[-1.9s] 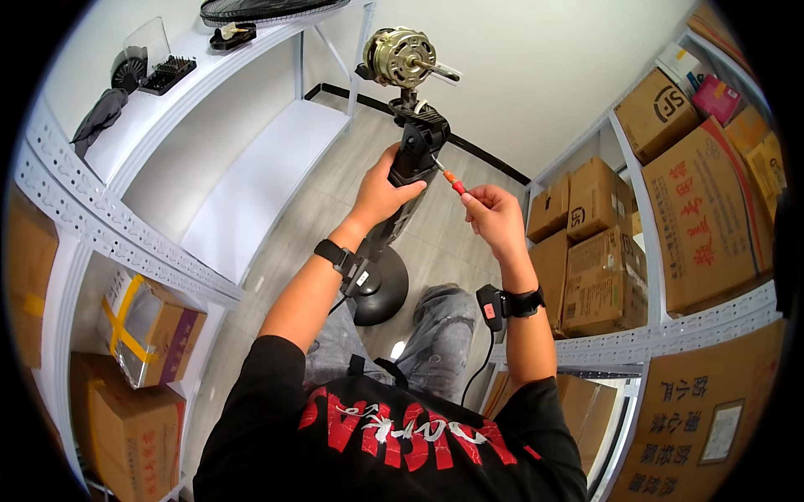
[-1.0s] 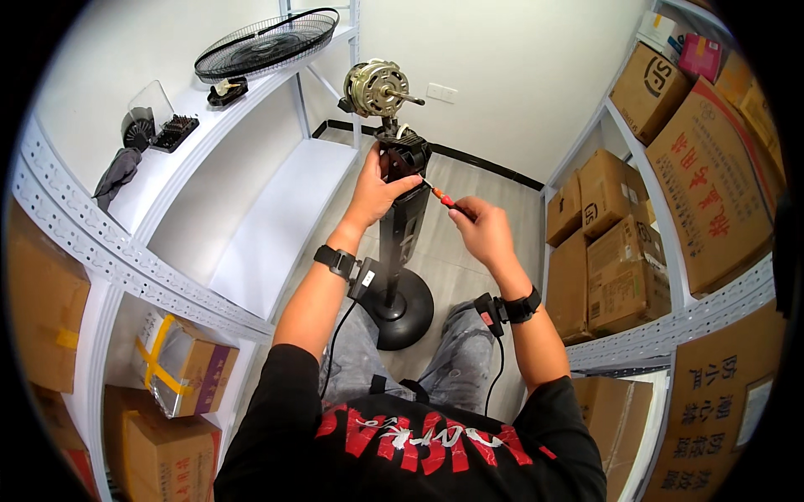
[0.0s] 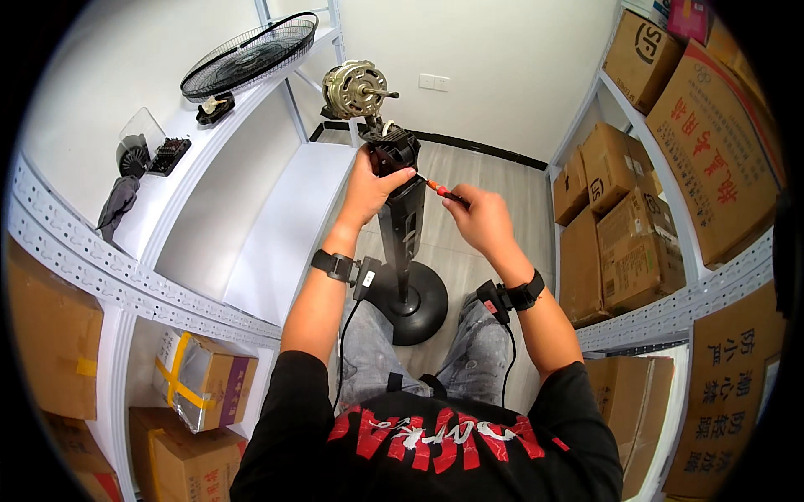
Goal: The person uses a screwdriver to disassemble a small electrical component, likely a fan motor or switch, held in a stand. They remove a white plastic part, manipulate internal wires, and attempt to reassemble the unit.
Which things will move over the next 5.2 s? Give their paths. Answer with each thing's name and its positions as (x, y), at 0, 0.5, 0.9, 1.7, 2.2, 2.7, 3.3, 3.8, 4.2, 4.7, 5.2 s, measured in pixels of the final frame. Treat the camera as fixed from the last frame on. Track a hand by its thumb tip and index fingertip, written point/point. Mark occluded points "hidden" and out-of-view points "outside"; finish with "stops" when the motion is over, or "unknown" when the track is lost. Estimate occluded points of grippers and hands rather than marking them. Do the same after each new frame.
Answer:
red and black screwdriver: (441, 191) (442, 192) (444, 191) (446, 192) (504, 231) (501, 231) (461, 203) (452, 190) (454, 190) (460, 188) (470, 201)
black pedestal fan with exposed motor: (394, 152) (397, 152) (398, 155) (395, 156) (402, 160) (410, 167) (401, 175) (406, 176) (410, 183) (419, 190) (399, 208)
white plastic gearbox housing: hidden hidden hidden hidden hidden (297, 130) (297, 130) (297, 130) (297, 130) (297, 130) (356, 235)
left hand: (411, 169)/(394, 142) (413, 176)/(392, 136) (416, 178)/(392, 136) (414, 180)/(396, 143) (410, 197)/(411, 170) (427, 192)/(409, 171) (418, 214)/(400, 163) (442, 201)/(413, 168) (429, 217)/(404, 171) (441, 212)/(421, 176) (354, 247)/(343, 193)
right hand: (446, 202)/(454, 197) (446, 205)/(456, 196) (453, 207)/(461, 205) (455, 207)/(463, 205) (495, 249)/(508, 251) (481, 244)/(496, 252) (431, 224)/(441, 209) (422, 203)/(433, 180) (422, 200)/(443, 193) (438, 196)/(444, 189) (456, 215)/(458, 208)

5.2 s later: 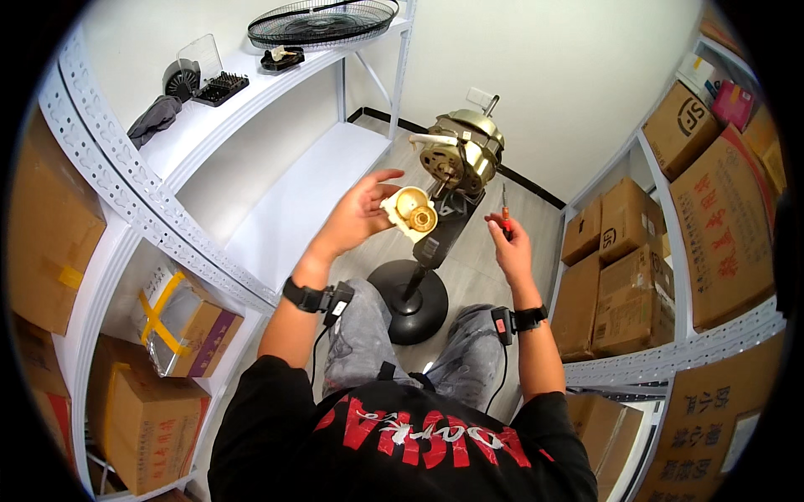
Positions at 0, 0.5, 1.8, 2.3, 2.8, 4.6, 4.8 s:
red and black screwdriver: (505, 215) (526, 237) (505, 223) (516, 207) (574, 196) (520, 215) (520, 216)
white plastic gearbox housing: (412, 212) (421, 208) (417, 216) (413, 209) (403, 195) (406, 207) (407, 206)
small black wired capacitor: (460, 201) (460, 201) (460, 201) (455, 217) (509, 208) (479, 201) (480, 201)
left hand: (400, 224)/(402, 172) (415, 226)/(419, 198) (404, 239)/(405, 192) (407, 230)/(407, 188) (390, 212)/(396, 180) stops
right hand: (490, 224)/(491, 218) (509, 245)/(508, 239) (470, 236)/(477, 213) (465, 222)/(476, 208) (520, 203)/(528, 195) (474, 210)/(491, 194) (475, 208)/(492, 196)

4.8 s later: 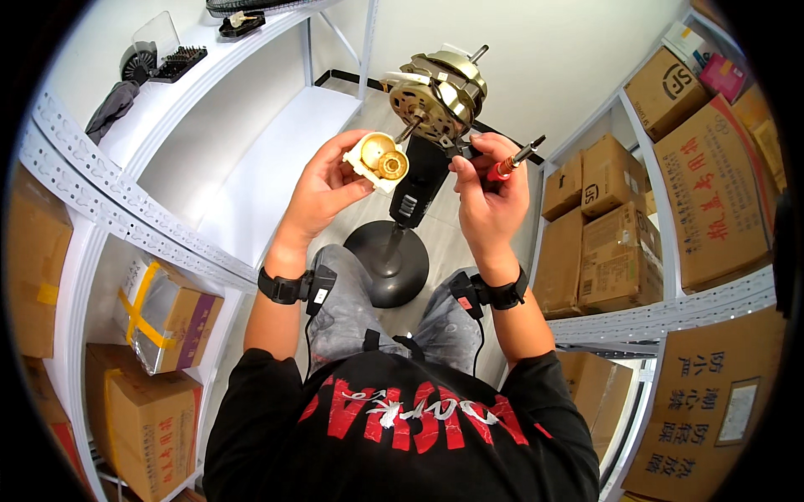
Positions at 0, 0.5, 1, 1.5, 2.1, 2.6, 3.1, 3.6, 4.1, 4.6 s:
red and black screwdriver: (506, 167) (493, 167) (485, 167) (495, 163) (510, 187) (504, 207) (484, 225) (448, 229) (545, 252) (544, 253)
white plastic gearbox housing: (379, 159) (379, 159) (379, 160) (380, 157) (371, 151) (363, 150) (372, 155) stops
small black wired capacitor: (461, 151) (459, 147) (454, 149) (451, 148) (464, 159) (447, 163) stops
left hand: (372, 183)/(371, 133) (370, 183)/(372, 132) (368, 181)/(371, 132) (370, 183)/(373, 134) (381, 182)/(365, 124) (375, 184)/(360, 118) (296, 171)/(301, 163) (244, 117)/(254, 123) (222, 47)/(218, 46) (223, 40)/(225, 37)
right hand: (456, 159)/(474, 145) (449, 159)/(467, 141) (444, 161)/(463, 145) (445, 158)/(463, 143) (468, 173)/(478, 155) (473, 194)/(474, 178) (464, 228)/(465, 224) (451, 240)/(460, 238) (532, 261)/(540, 279) (535, 263)/(540, 280)

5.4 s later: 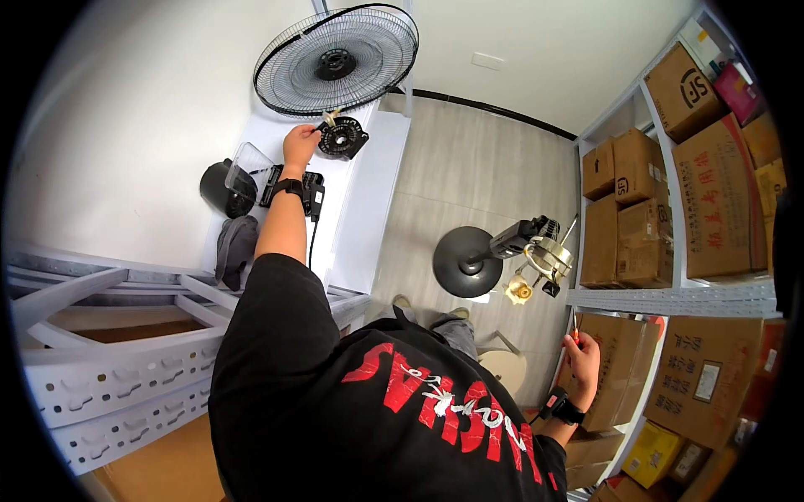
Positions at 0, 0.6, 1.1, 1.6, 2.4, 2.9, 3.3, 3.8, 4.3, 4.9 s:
red and black screwdriver: (575, 331) (579, 313) (538, 300) (545, 308) (534, 305) (535, 305) (533, 297) (529, 290) (525, 295) (521, 292)
white gearbox cover with black knob: (329, 119) (389, 171) (499, 282) (522, 304) (531, 306) (539, 307) (541, 302) (518, 292) stops
left hand: (319, 132)/(316, 128) (358, 170)/(357, 161) (462, 277)/(461, 265) (497, 306)/(497, 295) (515, 310)/(512, 299) (518, 307)/(527, 300) (519, 300)/(529, 290) (499, 300)/(505, 277) (498, 295)/(501, 274) (500, 282)/(502, 269)
right hand: (568, 336)/(567, 347) (566, 311)/(563, 312) (528, 299)/(525, 294) (534, 306)/(531, 306) (525, 304)/(521, 306) (523, 302)/(520, 304) (518, 298)/(527, 291) (514, 294)/(524, 291) (513, 297)/(519, 296) (511, 294)/(512, 296)

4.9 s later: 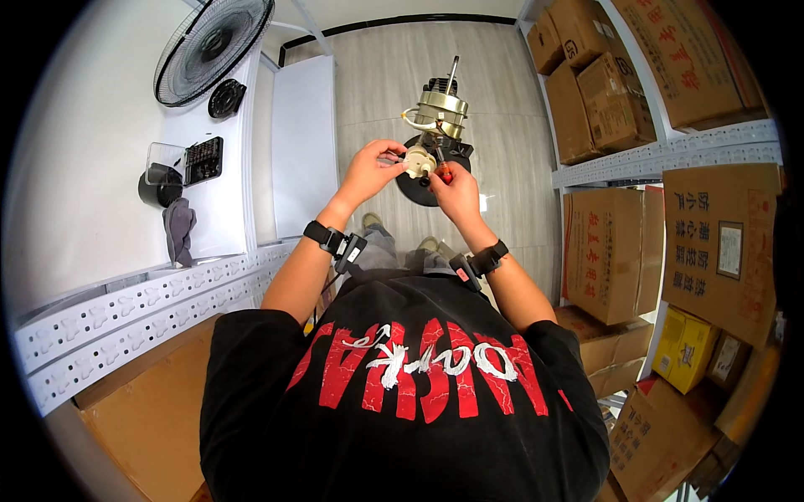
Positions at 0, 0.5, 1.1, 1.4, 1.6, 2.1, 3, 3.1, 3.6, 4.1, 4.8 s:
red and black screwdriver: (445, 169) (446, 169) (447, 169) (446, 170) (446, 173) (442, 170) (476, 158) (483, 154) (478, 130) (473, 125) (485, 100)
black pedestal fan with exposed motor: (440, 124) (440, 124) (440, 124) (440, 124) (440, 124) (440, 124) (438, 115) (438, 113) (434, 110) (431, 100) (445, 87)
white plastic gearbox housing: (418, 162) (417, 163) (418, 159) (413, 162) (412, 160) (409, 160) (392, 129) (394, 127) (398, 115) (393, 125) (416, 105)
white gearbox cover with black knob: (421, 167) (420, 166) (422, 163) (416, 165) (413, 163) (409, 162) (387, 129) (390, 129) (394, 117) (390, 127) (417, 105)
left hand: (405, 164)/(404, 151) (408, 159)/(406, 148) (408, 155)/(407, 149) (403, 157)/(404, 151) (403, 154)/(408, 150) (399, 154)/(403, 149) (380, 115)/(391, 117) (384, 113)/(394, 114) (388, 101)/(396, 101) (381, 116)/(391, 110) (398, 95)/(406, 95)
right hand: (431, 175)/(437, 178) (431, 171)/(435, 170) (432, 166)/(429, 170) (428, 170)/(427, 172) (425, 169)/(425, 169) (422, 168)/(421, 169) (458, 161)/(458, 161) (465, 157)/(466, 158) (452, 147)/(471, 105) (438, 138)/(469, 103) (458, 116)/(487, 85)

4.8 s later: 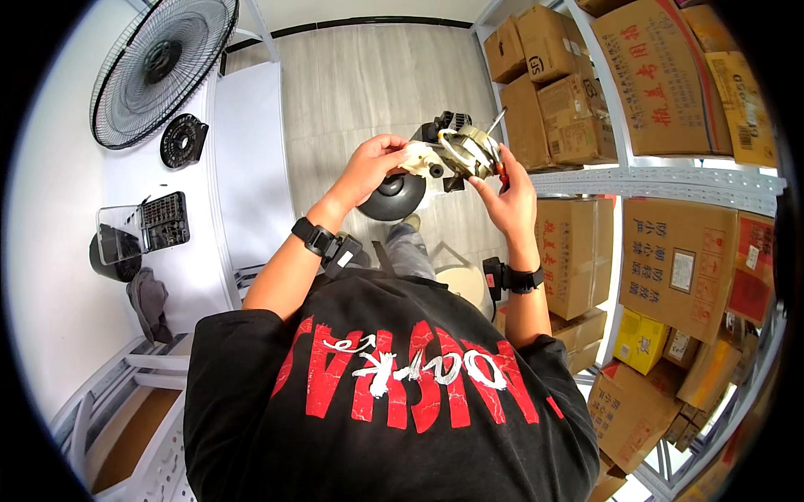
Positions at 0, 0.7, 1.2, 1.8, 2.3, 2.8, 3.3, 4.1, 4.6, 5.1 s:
red and black screwdriver: (500, 167) (518, 213) (478, 194) (454, 191) (472, 208) (479, 216) (481, 216) (187, 213) (136, 220) (159, 211)
black pedestal fan with exposed motor: (460, 148) (451, 170) (442, 168) (440, 172) (448, 171) (450, 173) (442, 177) (423, 179) stops
white plastic gearbox housing: (421, 159) (402, 171) (398, 171) (402, 173) (398, 182) (396, 188) (395, 193) (395, 193) hidden hidden
white gearbox cover with black knob: (427, 164) (402, 178) (396, 175) (400, 179) (397, 191) (397, 198) (394, 202) (394, 202) hidden hidden
left hand: (405, 150)/(409, 147) (401, 160)/(407, 155) (406, 154)/(412, 155) (414, 157)/(416, 152) (409, 170)/(408, 161) (410, 183)/(409, 169) (387, 171)/(385, 159) (172, 242)/(166, 242) (193, 237)/(184, 238) (195, 235)/(187, 236)
right hand: (472, 182)/(502, 149) (499, 210)/(515, 181) (462, 207)/(463, 182) (456, 207)/(435, 169) (471, 224)/(461, 193) (471, 227)/(465, 199) (477, 227)/(469, 199) (218, 225)/(213, 233) (141, 231)/(142, 223) (160, 223)/(166, 212)

